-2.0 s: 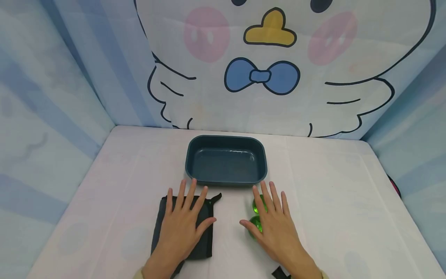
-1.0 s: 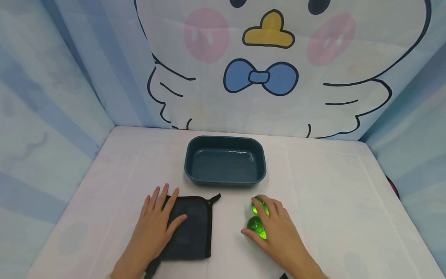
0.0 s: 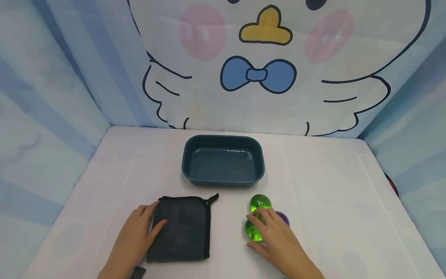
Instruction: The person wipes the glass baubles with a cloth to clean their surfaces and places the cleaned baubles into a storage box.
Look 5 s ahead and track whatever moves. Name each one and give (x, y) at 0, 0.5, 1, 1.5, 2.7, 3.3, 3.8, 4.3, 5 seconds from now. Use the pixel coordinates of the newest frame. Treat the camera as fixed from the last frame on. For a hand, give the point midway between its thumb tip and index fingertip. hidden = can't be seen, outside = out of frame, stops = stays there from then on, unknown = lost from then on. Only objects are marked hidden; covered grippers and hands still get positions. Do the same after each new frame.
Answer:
dark gray cloth: (180, 229) (181, 228) (181, 228) (181, 228) (184, 230) (184, 222) (195, 219) (199, 218) (208, 214)
green glass bauble: (254, 229) (254, 229) (254, 229) (252, 228) (241, 213) (236, 201) (227, 202) (219, 203) (223, 199)
left hand: (165, 210) (165, 211) (165, 211) (167, 211) (169, 211) (172, 200) (184, 196) (192, 194) (203, 204)
right hand: (248, 229) (251, 230) (251, 230) (249, 230) (239, 216) (234, 204) (225, 203) (218, 204) (220, 201)

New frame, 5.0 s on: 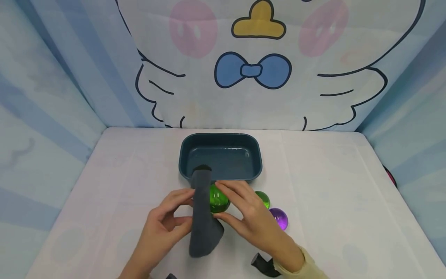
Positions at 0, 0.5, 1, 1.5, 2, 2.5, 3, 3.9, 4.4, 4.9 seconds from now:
dark gray cloth: (203, 214) (210, 209) (216, 204) (220, 203) (218, 206) (216, 206) (214, 207) (212, 209) stops
green glass bauble: (218, 198) (221, 197) (227, 194) (231, 195) (230, 197) (228, 199) (227, 200) stops
left hand: (199, 204) (206, 205) (213, 202) (220, 203) (220, 204) (223, 203) (220, 203) (219, 204) stops
right hand: (217, 200) (220, 198) (226, 195) (230, 194) (228, 196) (225, 197) (226, 200) (228, 200) stops

